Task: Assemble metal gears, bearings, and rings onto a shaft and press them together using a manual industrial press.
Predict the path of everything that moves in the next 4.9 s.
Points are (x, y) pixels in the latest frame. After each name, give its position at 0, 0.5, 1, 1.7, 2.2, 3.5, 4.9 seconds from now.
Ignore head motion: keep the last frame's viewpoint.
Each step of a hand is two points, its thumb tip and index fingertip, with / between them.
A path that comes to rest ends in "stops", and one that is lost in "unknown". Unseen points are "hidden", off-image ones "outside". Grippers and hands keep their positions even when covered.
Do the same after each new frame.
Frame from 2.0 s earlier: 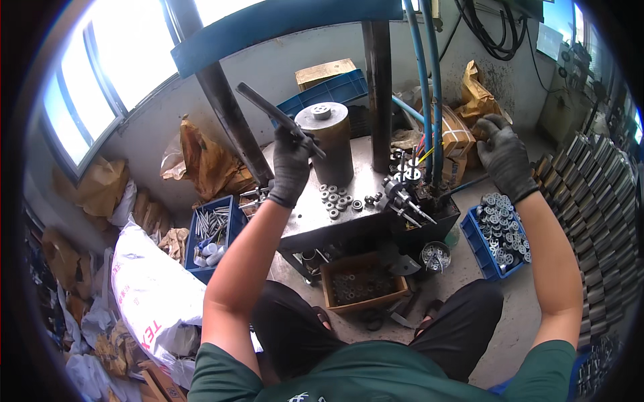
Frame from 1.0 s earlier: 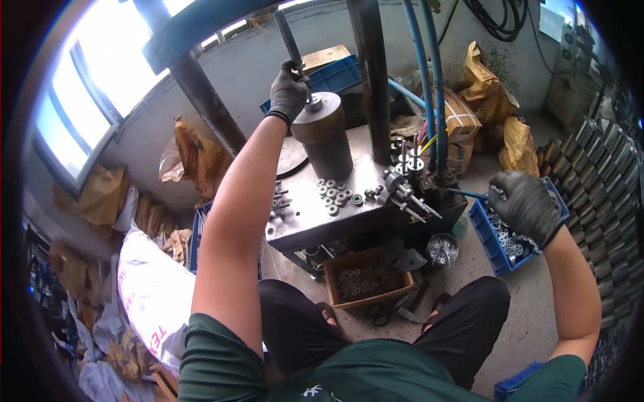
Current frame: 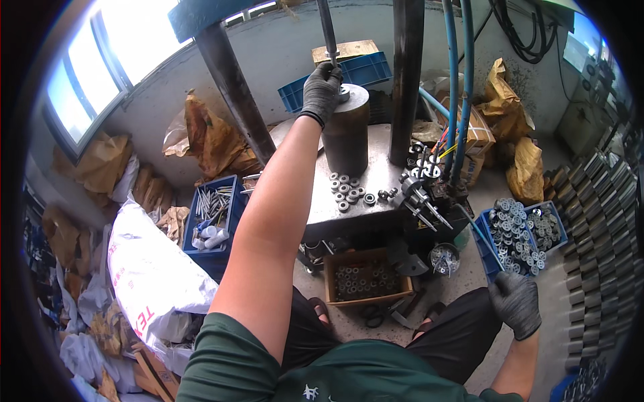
long steel pressing sleeve: (326, 22) (328, 27) (328, 36) (331, 46) (333, 47) (333, 51) (336, 46)
blue press lever with ball knob: (482, 238) (485, 240) (486, 234) (489, 229) (490, 238) (492, 240) (501, 173)
right hand: (495, 285)/(501, 287) (496, 282)/(501, 284) (502, 268)/(505, 263) (510, 262)/(504, 251) (501, 279)/(501, 273) (505, 280)/(499, 271) (506, 110)/(516, 115)

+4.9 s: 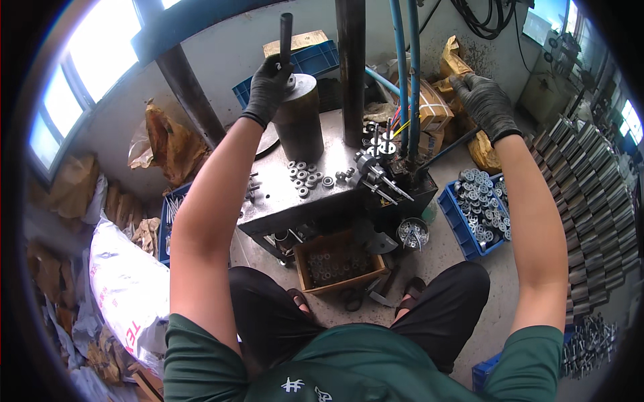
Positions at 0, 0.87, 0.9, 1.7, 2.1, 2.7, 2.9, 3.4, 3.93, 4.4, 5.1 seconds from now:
long steel pressing sleeve: (286, 38) (293, 190) stops
steel shaft with bearing: hidden (314, 232) (315, 233) (335, 230) (335, 232) (324, 238) (265, 212) (238, 206) stops
round metal gear: (290, 82) (318, 235) (320, 237) (358, 241) (353, 248) (346, 252) (284, 219) (250, 203) stops
blue press lever with ball knob: (460, 142) (464, 192) stops
left hand: (295, 66)/(293, 60) (305, 206)/(314, 213) (307, 207)/(317, 215) (351, 241)/(348, 225) (348, 241)/(347, 229) (312, 225)/(318, 227) (253, 200)/(257, 205) (227, 207)/(222, 208) (212, 259)/(213, 257) (246, 315)/(245, 313) (229, 319)/(228, 316)
right hand: (456, 80)/(468, 84) (377, 246)/(378, 236) (376, 246)/(376, 238) (377, 238)/(358, 244) (375, 236)/(357, 246) (360, 246)/(346, 249) (363, 246)/(351, 243) (369, 244)/(356, 241) (394, 258)/(381, 245) (413, 257)/(407, 251) (431, 237)/(428, 233)

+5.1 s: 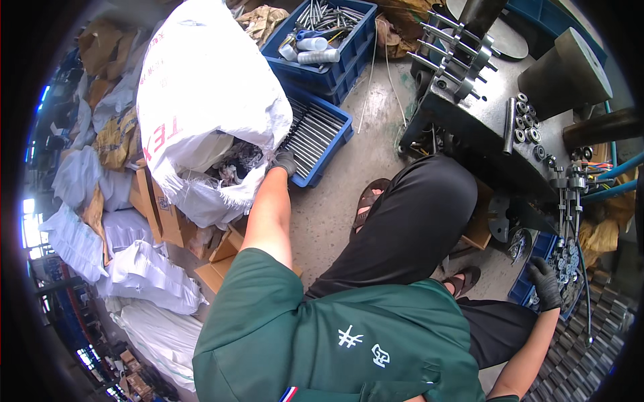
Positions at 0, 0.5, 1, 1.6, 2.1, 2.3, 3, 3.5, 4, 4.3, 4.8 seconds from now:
steel shaft: hidden hidden hidden hidden hidden hidden hidden hidden hidden (399, 73) (522, 249)
small steel bearing: hidden hidden (515, 134) (515, 134) (524, 134) (517, 168) (490, 255) (484, 250) (513, 254) (534, 256) (543, 234)
left hand: (289, 158)/(289, 153) (281, 161)/(280, 154) (284, 159)/(283, 155) (279, 160)/(277, 156) (284, 166)/(281, 162) (284, 166)/(281, 159) (300, 181)/(300, 174) (295, 171)/(297, 166) (293, 145)/(290, 146) (403, 104)/(410, 95) (504, 268)/(511, 255)
right hand: (531, 267)/(530, 260) (526, 268)/(527, 260) (506, 237)/(510, 223) (520, 171)/(528, 156) (513, 157)/(515, 146) (519, 176)/(521, 165) (488, 260)/(490, 250) (483, 258)/(483, 246) (501, 266)/(503, 253) (533, 260)/(537, 252) (544, 243)/(548, 228)

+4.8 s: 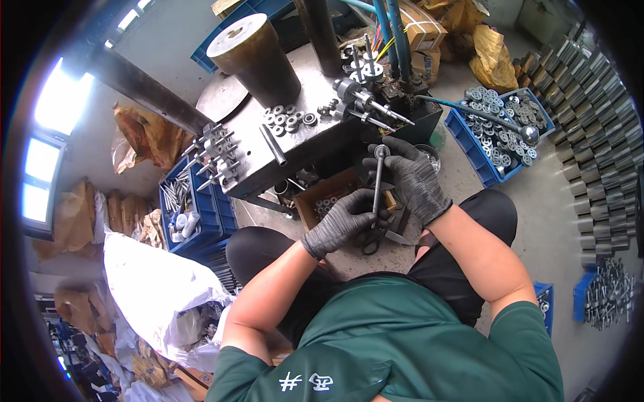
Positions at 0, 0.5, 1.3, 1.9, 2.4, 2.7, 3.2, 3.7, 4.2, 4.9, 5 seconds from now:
steel shaft: (378, 186) (374, 186) (361, 192) (533, 177) (514, 180) (509, 181) (489, 175) (408, 158) (364, 196) (314, 186) (313, 184)
small steel bearing: (382, 152) (377, 159) (364, 166) hidden hidden hidden hidden hidden hidden (304, 175) (301, 172)
round metal gear: hidden hidden hidden hidden hidden hidden hidden (389, 177) (338, 150) (353, 139) (342, 132)
left hand: (378, 216)/(382, 198) (378, 221)/(380, 203) (362, 216)/(363, 202) (360, 220)/(362, 207) (356, 240)/(357, 228) (350, 241)/(351, 229) (356, 241)/(357, 228) (380, 226)/(383, 210) (371, 217)/(370, 192) (321, 189)/(322, 183) (318, 185)/(319, 179)
right hand: (386, 158)/(383, 142) (387, 159)/(378, 147) (359, 166)/(351, 168) (517, 180)/(518, 160) (501, 175)/(501, 169) (495, 168)/(494, 168) (490, 179)/(492, 174) (402, 181)/(393, 162) (347, 159)/(352, 137) (365, 137)/(363, 120) (356, 130)/(354, 112)

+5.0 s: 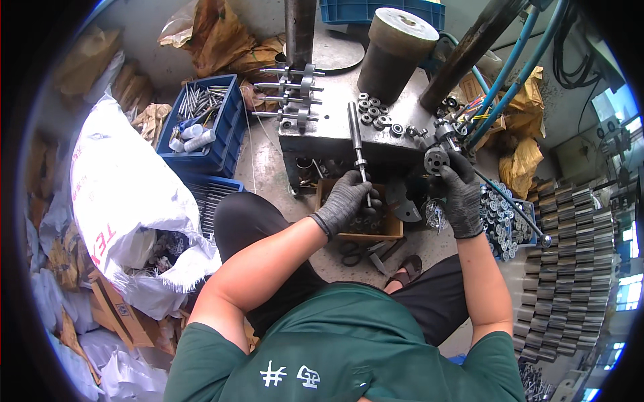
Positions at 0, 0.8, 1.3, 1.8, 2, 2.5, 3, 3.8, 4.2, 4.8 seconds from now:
long steel pressing sleeve: (354, 126) (354, 126) (354, 126) (350, 123) (350, 103) outside outside outside outside outside
blue press lever with ball knob: (510, 201) (510, 201) (510, 201) (497, 188) (507, 198) (516, 163) (516, 161) (499, 190) (492, 201) (489, 211)
steel shaft: (364, 179) (372, 176) (374, 176) (368, 176) (370, 166) outside outside outside outside outside
small steel bearing: (360, 163) (365, 154) (366, 153) (361, 155) (364, 145) outside outside outside outside outside
round metal gear: (437, 161) (411, 25) (408, 18) stops
left hand: (371, 184)/(371, 178) (377, 172)/(364, 150) (377, 167)/(370, 150) (369, 172)/(363, 151) (370, 162)/(367, 133) outside outside outside outside outside/(410, 0)
right hand: (446, 166)/(448, 151) (422, 30)/(418, 25) (424, 24)/(414, 21) (513, 192)/(519, 187) (527, 230)/(529, 224) (552, 131)/(560, 115) (545, 130)/(547, 124) (514, 223)/(515, 207) (505, 246)/(506, 234) (494, 255)/(500, 260)

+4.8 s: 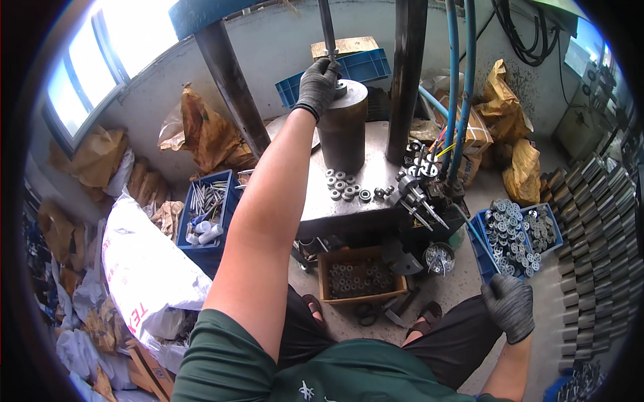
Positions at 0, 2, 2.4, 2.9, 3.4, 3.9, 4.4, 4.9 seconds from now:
long steel pressing sleeve: (326, 22) (327, 42) (329, 44) (330, 46) (331, 48) (332, 48) (351, 54) (328, 198)
blue press lever with ball knob: (481, 241) (483, 240) (486, 237) (487, 240) (485, 233) (496, 187) (493, 175) (476, 217)
steel shaft: (334, 61) hidden hidden hidden hidden hidden hidden (347, 251)
round metal gear: (340, 90) (340, 90) (340, 90) (340, 90) (340, 90) (340, 90) (349, 92) (350, 251)
left hand: (337, 64)/(338, 66) (332, 57)/(335, 62) (333, 60)/(338, 66) (334, 61)/(338, 66) (336, 62)/(338, 67) (336, 61)/(338, 63) (351, 79)/(349, 73) (334, 214)/(347, 228)
right hand: (487, 288)/(496, 290) (495, 285)/(493, 279) (497, 279)/(494, 270) (499, 279)/(496, 270) (502, 272)/(497, 261) (511, 125)/(515, 117) (495, 110)/(508, 104) (491, 239)/(488, 228)

